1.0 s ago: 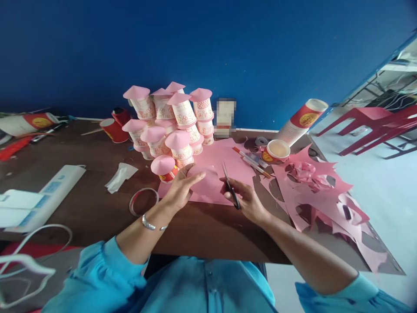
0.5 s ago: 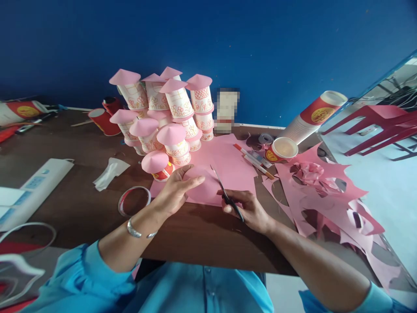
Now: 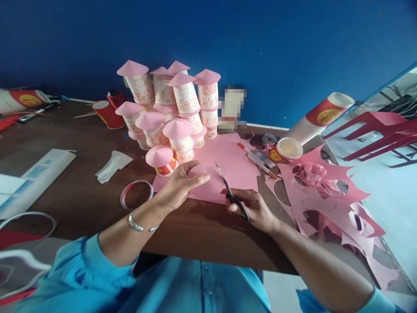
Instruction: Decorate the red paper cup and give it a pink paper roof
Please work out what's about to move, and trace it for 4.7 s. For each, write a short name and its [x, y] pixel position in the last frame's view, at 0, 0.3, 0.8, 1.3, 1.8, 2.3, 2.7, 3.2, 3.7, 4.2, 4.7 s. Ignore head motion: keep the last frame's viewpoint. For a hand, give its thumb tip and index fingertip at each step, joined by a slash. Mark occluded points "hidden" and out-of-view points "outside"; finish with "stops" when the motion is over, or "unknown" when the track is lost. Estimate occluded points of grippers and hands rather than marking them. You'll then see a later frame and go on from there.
black-handled scissors: [231, 194] [231, 194] [231, 193] [231, 193] [230, 194] [231, 194] [236, 202] [241, 185] [248, 179] [243, 180] [235, 185]
pink paper circle: [203, 180] [203, 180] [203, 180] [202, 180] [202, 180] [203, 180] [200, 176] [215, 193] [222, 184] [218, 189] [211, 181]
left hand: [211, 176]/[207, 174] [213, 176]/[206, 175] [212, 176]/[205, 174] [211, 176]/[206, 173] [210, 177]/[205, 172] [208, 176]/[201, 166] [205, 169]/[203, 165] [221, 189]/[213, 189] [222, 189]/[214, 184] [219, 184]/[212, 180] [217, 176]/[211, 174]
right hand: [227, 207]/[218, 197] [228, 207]/[218, 195] [226, 205]/[217, 196] [227, 205]/[217, 197] [226, 206]/[217, 199] [227, 206]/[218, 201] [240, 219]/[223, 207] [227, 200]/[232, 185] [232, 189]/[238, 180] [230, 193]/[233, 180] [227, 196]/[227, 184]

